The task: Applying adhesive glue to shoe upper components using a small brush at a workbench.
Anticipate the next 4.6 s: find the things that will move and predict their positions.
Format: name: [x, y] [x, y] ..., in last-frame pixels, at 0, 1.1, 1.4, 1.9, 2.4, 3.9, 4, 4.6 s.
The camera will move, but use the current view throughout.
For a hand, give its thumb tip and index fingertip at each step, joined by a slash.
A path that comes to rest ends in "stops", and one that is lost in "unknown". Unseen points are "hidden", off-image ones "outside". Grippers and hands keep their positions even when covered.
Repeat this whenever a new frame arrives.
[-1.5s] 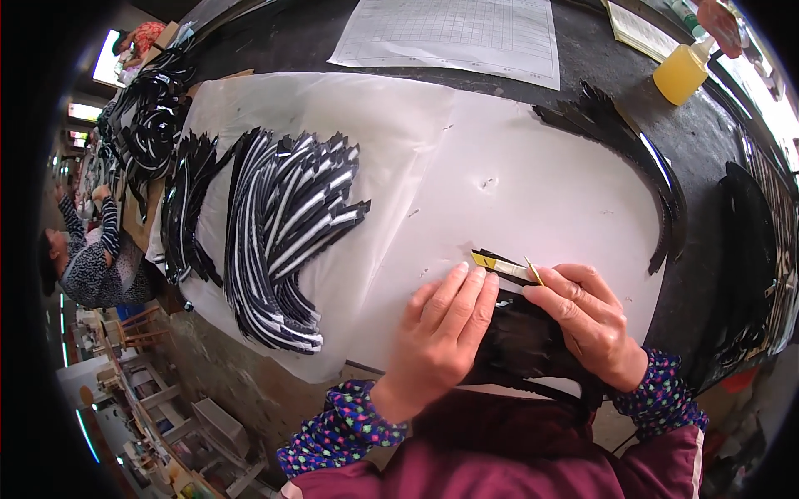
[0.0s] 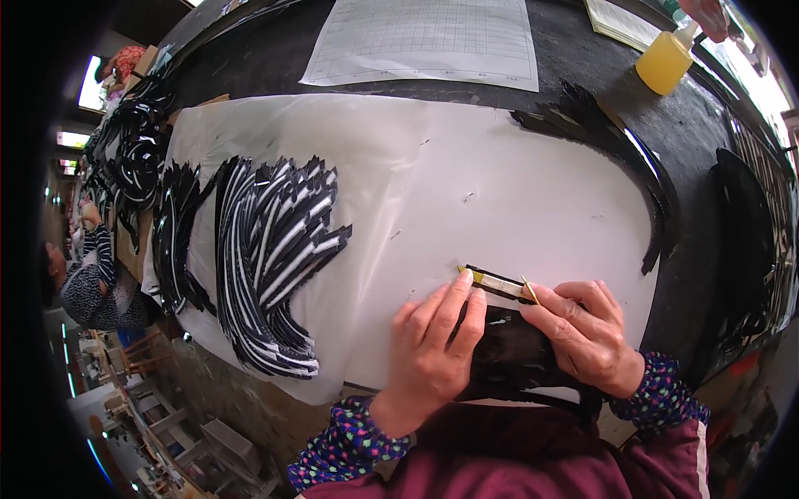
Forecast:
yellow and white template strip: [498, 284] [489, 277] [486, 274] [492, 272] [495, 272] [491, 281] [536, 238] [583, 138]
thin gold applicator stick: [531, 291] [553, 282] [542, 273] [546, 270] [550, 271] [553, 305] [594, 276] [634, 155]
curved black shoe strip: [506, 292] [502, 290] [487, 281] [493, 278] [497, 276] [519, 290] [561, 257] [619, 165]
left hand: [466, 321]/[477, 292] [464, 319]/[490, 283] [468, 316]/[491, 285] [477, 318]/[494, 285] [474, 320]/[498, 284] [452, 305]/[448, 264] [446, 303]/[443, 260] [573, 192]/[607, 163]
right hand: [546, 324]/[530, 306] [519, 286]/[505, 280] [505, 268]/[495, 271] [511, 266]/[498, 272] [514, 266]/[503, 271] [541, 293]/[543, 283] [576, 262]/[583, 253] [620, 142]/[627, 136]

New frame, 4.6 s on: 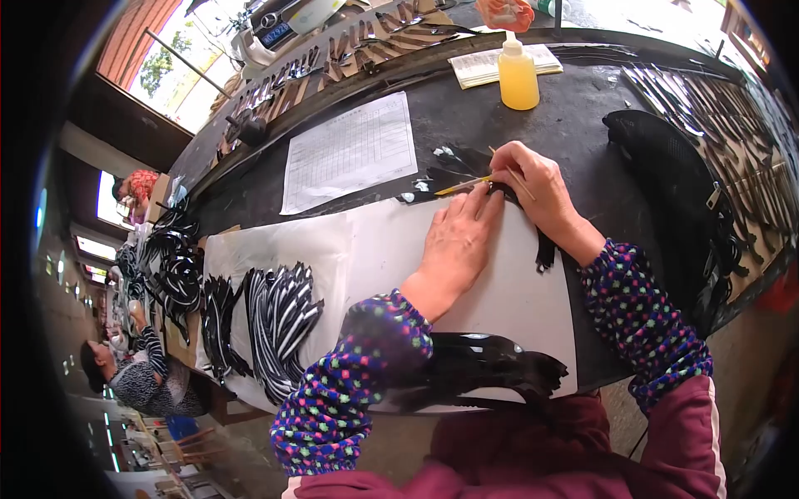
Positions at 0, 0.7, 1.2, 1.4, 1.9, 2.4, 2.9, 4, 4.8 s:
yellow and white template strip: [464, 186] [472, 273] [451, 297] [442, 310] [440, 304] [410, 333] [412, 330] stops
thin gold applicator stick: [514, 176] [546, 267] [513, 295] [500, 312] [496, 310] [457, 333] [458, 330] [458, 326] [450, 330]
curved black shoe strip: hidden [472, 330] [465, 316] [457, 316] [421, 321] [421, 321] [412, 326] stops
curved black shoe strip: hidden hidden [455, 332] [447, 328] [442, 335] [427, 342] stops
left hand: [476, 229]/[497, 194] [412, 319]/[414, 303] [421, 299]/[412, 295] [414, 302]/[406, 291] [391, 348]/[406, 321] [396, 359]/[401, 334] [395, 365]/[400, 342] [397, 363]/[403, 341] [395, 362]/[406, 330]
right hand: [498, 172]/[500, 165] [515, 270]/[516, 259] [488, 301]/[487, 293] [480, 312]/[476, 307] [477, 312]/[473, 307] [443, 331]/[437, 327] [444, 332]/[438, 327] [445, 327]/[439, 322] [441, 330]/[430, 321]

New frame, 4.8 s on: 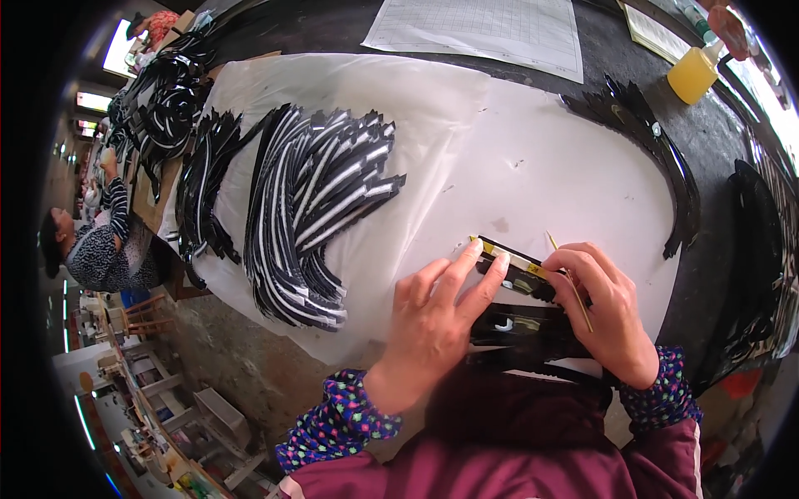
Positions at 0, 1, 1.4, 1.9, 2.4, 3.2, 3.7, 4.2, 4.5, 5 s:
yellow and white template strip: [513, 259] [501, 243] [504, 250] [574, 179] [546, 213] [514, 266] [493, 298] [543, 277] [560, 284] [544, 316]
thin gold applicator stick: [571, 283] [543, 235] [553, 271] [614, 205] [583, 218] [516, 318] [504, 292] [580, 295] [609, 308] [587, 316]
curved black shoe strip: [527, 259] [498, 255] [513, 254] [592, 189] hidden hidden hidden hidden hidden hidden
curved black shoe strip: [527, 284] [527, 284] [527, 284] [527, 284] [566, 259] [572, 255] [733, 155] hidden hidden hidden
curved black shoe strip: hidden hidden hidden hidden hidden hidden hidden [556, 293] [563, 296] [600, 178]
left hand: [463, 294]/[501, 260] [464, 296]/[506, 252] [463, 289]/[504, 255] [451, 283]/[495, 260] [496, 256]/[509, 237] [512, 232]/[516, 215] [667, 83]/[677, 77] [573, 129]/[569, 113] [493, 264]/[479, 245] [526, 150]/[508, 142]
right hand: [553, 278]/[551, 264] [509, 230]/[506, 243] [538, 263]/[533, 250] [592, 194]/[594, 187] [564, 220]/[574, 204] [558, 302]/[560, 293] [522, 310]/[523, 292] [567, 291]/[570, 282] [599, 294]/[600, 291] [584, 339]/[582, 328]

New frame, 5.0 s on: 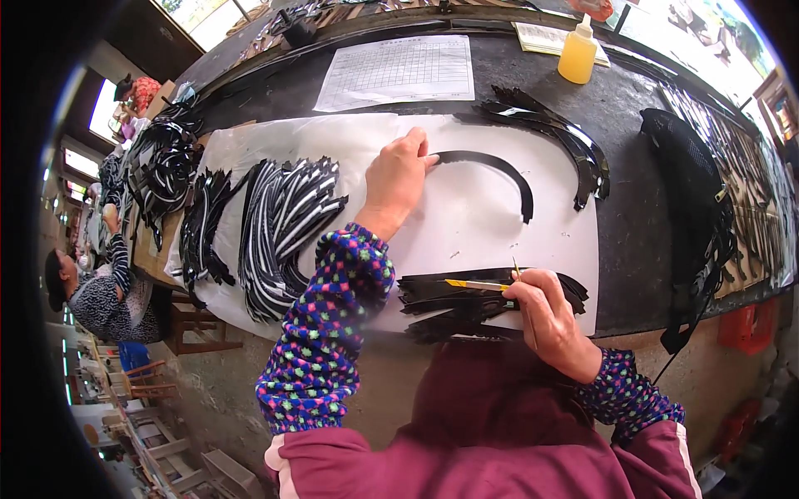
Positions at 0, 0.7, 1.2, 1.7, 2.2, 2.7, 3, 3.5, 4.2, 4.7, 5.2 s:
yellow and white template strip: [478, 284] [481, 225] [469, 223] [470, 225] [471, 226] [471, 227] [470, 227] [469, 228] [463, 229] [463, 229] [459, 223]
thin gold applicator stick: [518, 277] [544, 223] [524, 227] [521, 230] [522, 230] [520, 231] [520, 231] [517, 232] [509, 234] [512, 236] [509, 212]
curved black shoe strip: [496, 162] [482, 216] [483, 228] [486, 232] [487, 232] [487, 234] [486, 234] [486, 234] [478, 233] stops
left hand: [442, 162]/[427, 159] [441, 248]/[440, 227] [451, 272]/[448, 228] [454, 276]/[446, 229] [457, 275]/[445, 226] [458, 276]/[446, 230] [457, 277]/[446, 233] [456, 280]/[445, 232] [450, 282]/[440, 233] [446, 277]/[455, 230] [450, 272]/[456, 228]
right hand: [527, 302]/[511, 284] [522, 218]/[519, 217] [506, 221]/[504, 219] [508, 231]/[503, 219] [510, 231]/[504, 220] [508, 231]/[502, 221] [508, 230]/[501, 220] [507, 230]/[499, 219] [500, 233]/[492, 217] [502, 237]/[493, 223] [485, 211]/[476, 206]

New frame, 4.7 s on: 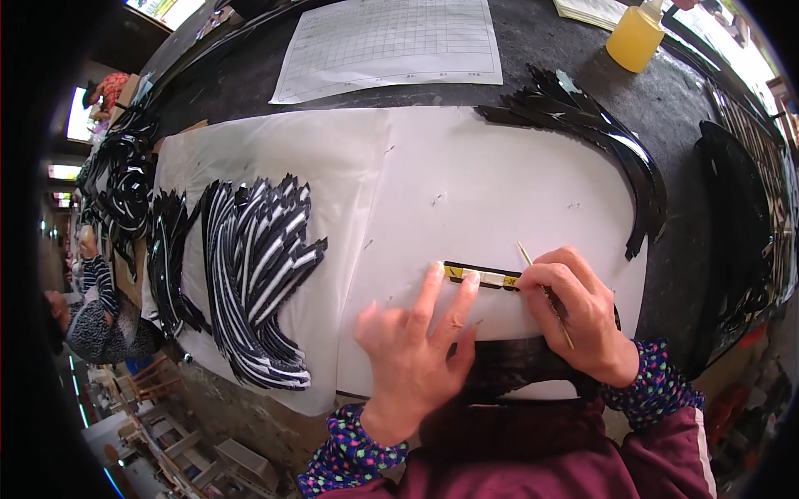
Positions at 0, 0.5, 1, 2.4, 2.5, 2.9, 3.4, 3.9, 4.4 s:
yellow and white template strip: [482, 277] [478, 276] [466, 262] [568, 104] [567, 102] [480, 267] [507, 189] [481, 133] [528, 269]
thin gold applicator stick: [547, 296] [553, 285] [513, 257] [628, 124] [631, 126] [549, 279] [559, 197] [564, 165] [611, 306]
curved black shoe strip: [503, 284] [502, 280] [476, 267] [604, 125] hidden hidden hidden hidden hidden
curved black shoe strip: hidden hidden hidden hidden hidden [500, 268] [516, 203] [530, 153] [518, 227]
left hand: [458, 328]/[471, 280] [463, 322]/[471, 275] [475, 317]/[474, 273] [456, 324]/[446, 327] [457, 322]/[448, 327] [466, 303]/[464, 306] [480, 343]/[506, 322] [484, 336]/[503, 319] [496, 379]/[513, 375]
right hand: [531, 289]/[525, 280] [520, 278]/[507, 269] [478, 262]/[472, 263] [605, 110]/[604, 103] [613, 107]/[614, 99] [538, 265]/[531, 250] [553, 216]/[542, 197] [547, 164]/[529, 142] [591, 281]/[587, 279]

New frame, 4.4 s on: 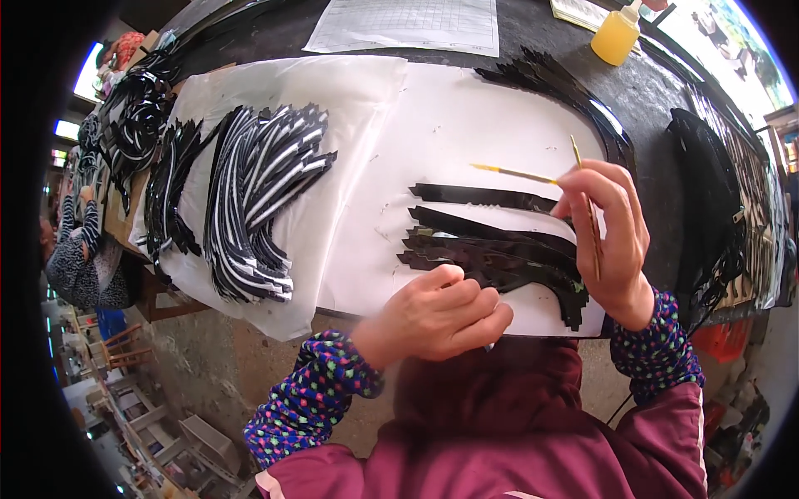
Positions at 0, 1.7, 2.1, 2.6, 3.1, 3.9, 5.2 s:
yellow and white template strip: [514, 173] [508, 178] [461, 172] [463, 176] [463, 176] [459, 175] [445, 167]
thin gold applicator stick: [588, 210] [578, 198] [526, 172] [523, 175] [522, 176] [524, 180] [481, 142]
curved black shoe strip: [506, 198] [506, 198] [493, 196] [501, 205] [505, 206] [494, 209] [476, 185]
curved black shoe strip: [493, 233] [509, 201] [479, 200] stops
left hand: [480, 307]/[498, 298] [465, 231]/[474, 198] [478, 235]/[447, 183] [476, 232]/[448, 189] [478, 230]/[450, 192] [472, 230]/[452, 182] [469, 224]/[453, 181]
right hand: [569, 194]/[564, 175] [561, 189]/[558, 179] [504, 170]/[498, 164] [504, 175]/[498, 167] [506, 176]/[498, 165] [506, 179]/[501, 165] [451, 139]/[446, 159]

